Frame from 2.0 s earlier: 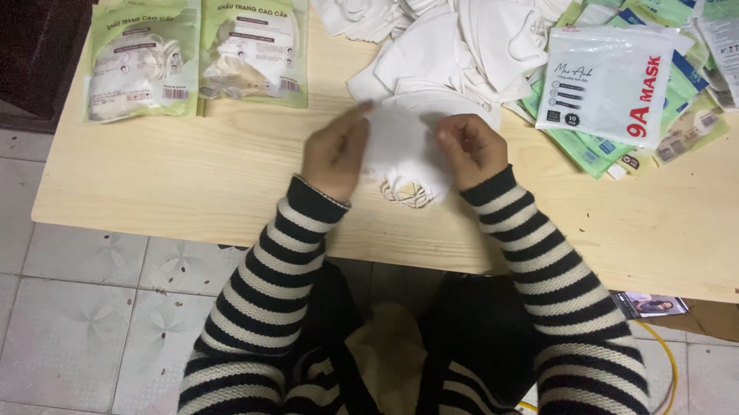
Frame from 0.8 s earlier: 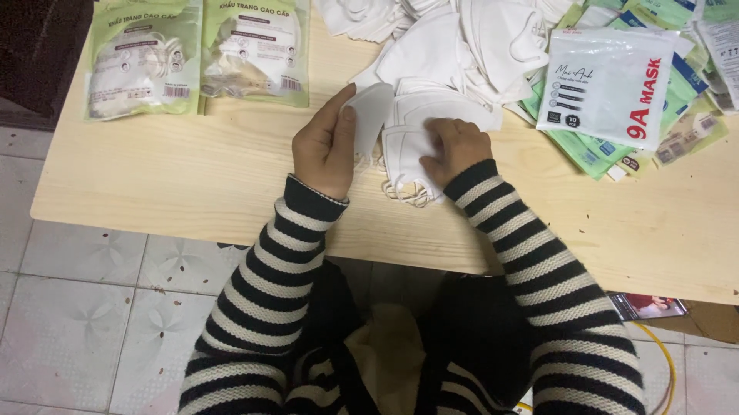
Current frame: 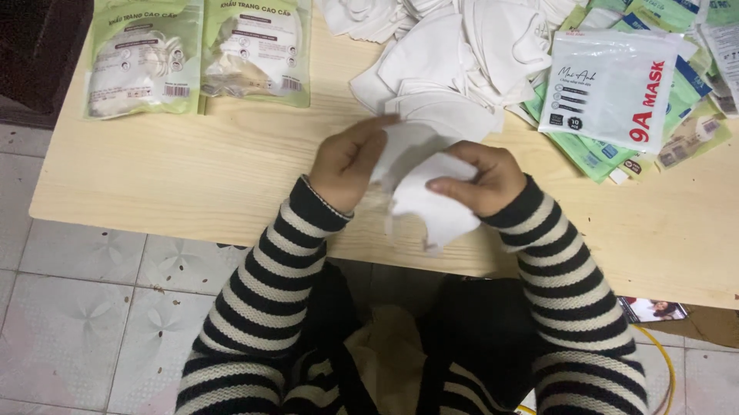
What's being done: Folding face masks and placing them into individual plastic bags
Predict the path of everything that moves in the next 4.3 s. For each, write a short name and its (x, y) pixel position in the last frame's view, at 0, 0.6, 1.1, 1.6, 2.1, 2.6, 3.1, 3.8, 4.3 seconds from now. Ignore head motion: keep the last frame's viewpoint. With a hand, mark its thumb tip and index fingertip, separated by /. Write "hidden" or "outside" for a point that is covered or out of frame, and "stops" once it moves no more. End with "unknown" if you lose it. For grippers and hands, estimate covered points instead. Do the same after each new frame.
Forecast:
stack of folded white masks: (398, 150) (402, 192) (410, 198) (375, 117) (377, 118) (381, 120) (380, 130) (392, 180) (411, 173)
folded white face mask: hidden (428, 140) (428, 140) (428, 140) (428, 140) (448, 145) (460, 125) (428, 192) (425, 170)
left hand: (381, 137)/(398, 119) (412, 148)/(432, 140) (419, 165)/(433, 146) (334, 112)/(339, 86) (336, 111)/(340, 86) (340, 113)/(347, 88) (351, 117)/(359, 94) (402, 146)/(423, 137) (397, 147)/(404, 126)
right hand: (427, 189)/(434, 171) (413, 190)/(427, 182) (413, 191)/(428, 183) (422, 164)/(437, 113) (432, 156)/(444, 150) (466, 135)/(466, 113) (510, 105)/(516, 107) (424, 167)/(436, 156) (449, 130)/(451, 132)

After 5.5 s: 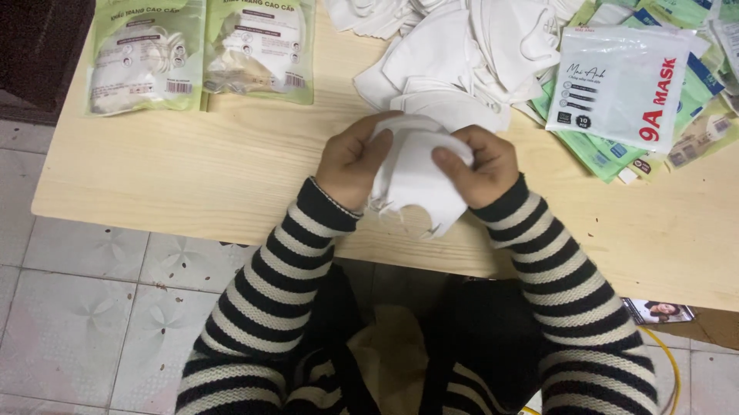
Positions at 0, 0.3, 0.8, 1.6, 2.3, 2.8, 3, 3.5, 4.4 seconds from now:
stack of folded white masks: (395, 156) (403, 167) (414, 174) (375, 131) (363, 119) (397, 158) stops
folded white face mask: (445, 110) (445, 110) (445, 110) (445, 110) (463, 124) (418, 179) (414, 178) (465, 136) (432, 200)
left hand: (390, 134)/(402, 114) (394, 132)/(411, 119) (403, 145)/(413, 125) (347, 130)/(363, 109) (353, 118)/(358, 105) (408, 139)/(413, 133) (399, 132)/(412, 129) (386, 120)/(396, 112) (378, 128)/(399, 146)
right hand: (432, 152)/(439, 151) (425, 152)/(433, 155) (414, 167)/(456, 101) (445, 146)/(461, 101) (466, 136)/(480, 121) (421, 178)/(425, 158) (429, 166)/(426, 150) (498, 139)/(487, 136) (447, 168)/(441, 168)

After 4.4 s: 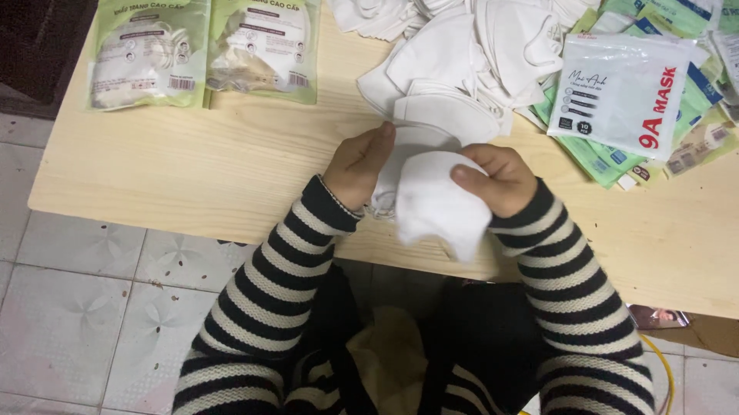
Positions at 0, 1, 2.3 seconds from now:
stack of folded white masks: (401, 156) (378, 118) (393, 140)
folded white face mask: (448, 116) (448, 116) (437, 173)
left hand: (384, 129)/(403, 148) (347, 101)/(363, 100) (390, 118)/(406, 116)
right hand: (451, 170)/(445, 170) (455, 133)/(457, 128) (461, 138)/(463, 128)

